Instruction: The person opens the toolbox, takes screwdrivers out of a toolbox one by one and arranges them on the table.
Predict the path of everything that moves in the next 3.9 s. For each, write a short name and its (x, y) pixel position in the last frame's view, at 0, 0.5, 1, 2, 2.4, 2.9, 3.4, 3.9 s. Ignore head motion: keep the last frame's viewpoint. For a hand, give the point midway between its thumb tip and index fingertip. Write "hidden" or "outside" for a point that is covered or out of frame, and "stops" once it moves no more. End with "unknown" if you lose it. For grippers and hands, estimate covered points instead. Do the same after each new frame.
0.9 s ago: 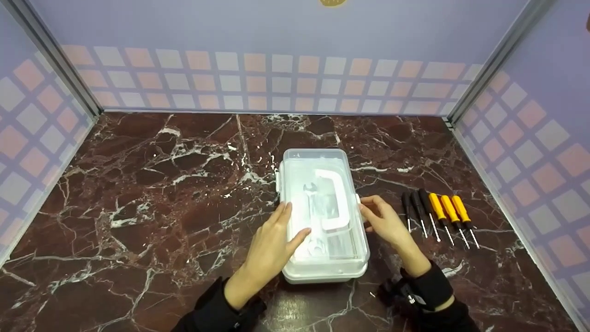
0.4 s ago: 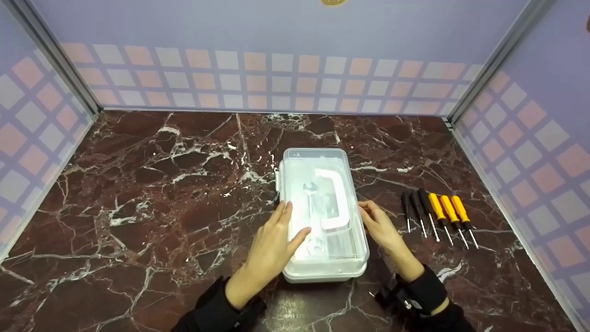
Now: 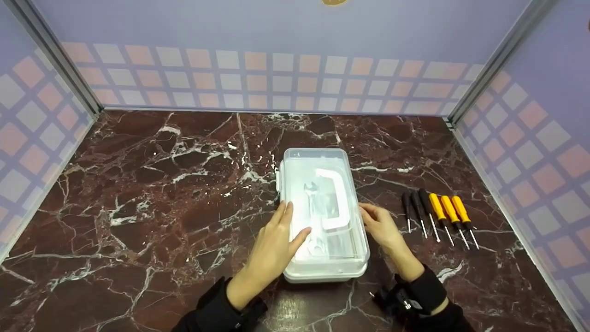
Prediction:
translucent white plastic toolbox: (322, 212) (322, 212) (321, 211) (318, 207) (315, 201) (315, 191) stops
left hand: (297, 212) (299, 213) (346, 251) (330, 248) (297, 234) (262, 197) (268, 197) (278, 197)
right hand: (351, 203) (353, 196) (340, 154) (337, 154) (359, 162) (368, 183) (364, 201) (359, 199)

